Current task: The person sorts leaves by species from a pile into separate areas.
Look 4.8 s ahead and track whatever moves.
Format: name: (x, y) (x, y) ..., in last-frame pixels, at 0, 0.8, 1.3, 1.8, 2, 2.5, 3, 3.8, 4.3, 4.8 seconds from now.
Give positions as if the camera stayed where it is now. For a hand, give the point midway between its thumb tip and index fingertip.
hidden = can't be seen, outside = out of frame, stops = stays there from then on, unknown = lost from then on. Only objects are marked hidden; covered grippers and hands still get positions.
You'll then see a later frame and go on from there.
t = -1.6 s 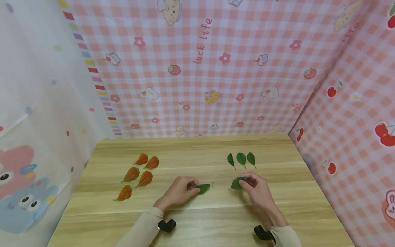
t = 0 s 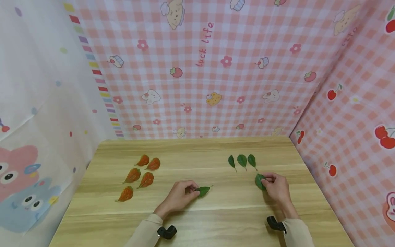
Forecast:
green leaf with stem: (203, 191) (203, 191) (203, 191) (203, 191) (203, 191) (202, 189) (205, 190) (211, 187) (222, 185) (235, 182)
left hand: (199, 189) (199, 189) (199, 189) (199, 189) (199, 188) (198, 186) (202, 186) (209, 181) (218, 175) (231, 176)

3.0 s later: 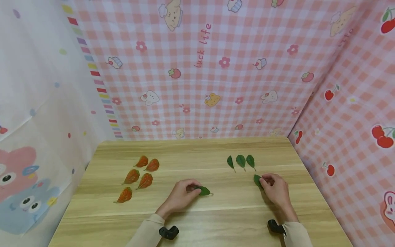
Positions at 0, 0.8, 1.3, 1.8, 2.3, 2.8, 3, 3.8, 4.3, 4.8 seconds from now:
green leaf with stem: (204, 191) (210, 188) (221, 185) (234, 183) (242, 185) stops
left hand: (201, 186) (207, 182) (217, 176) (230, 176) (238, 180) (239, 180) (240, 179) (242, 179) (239, 178) (231, 177)

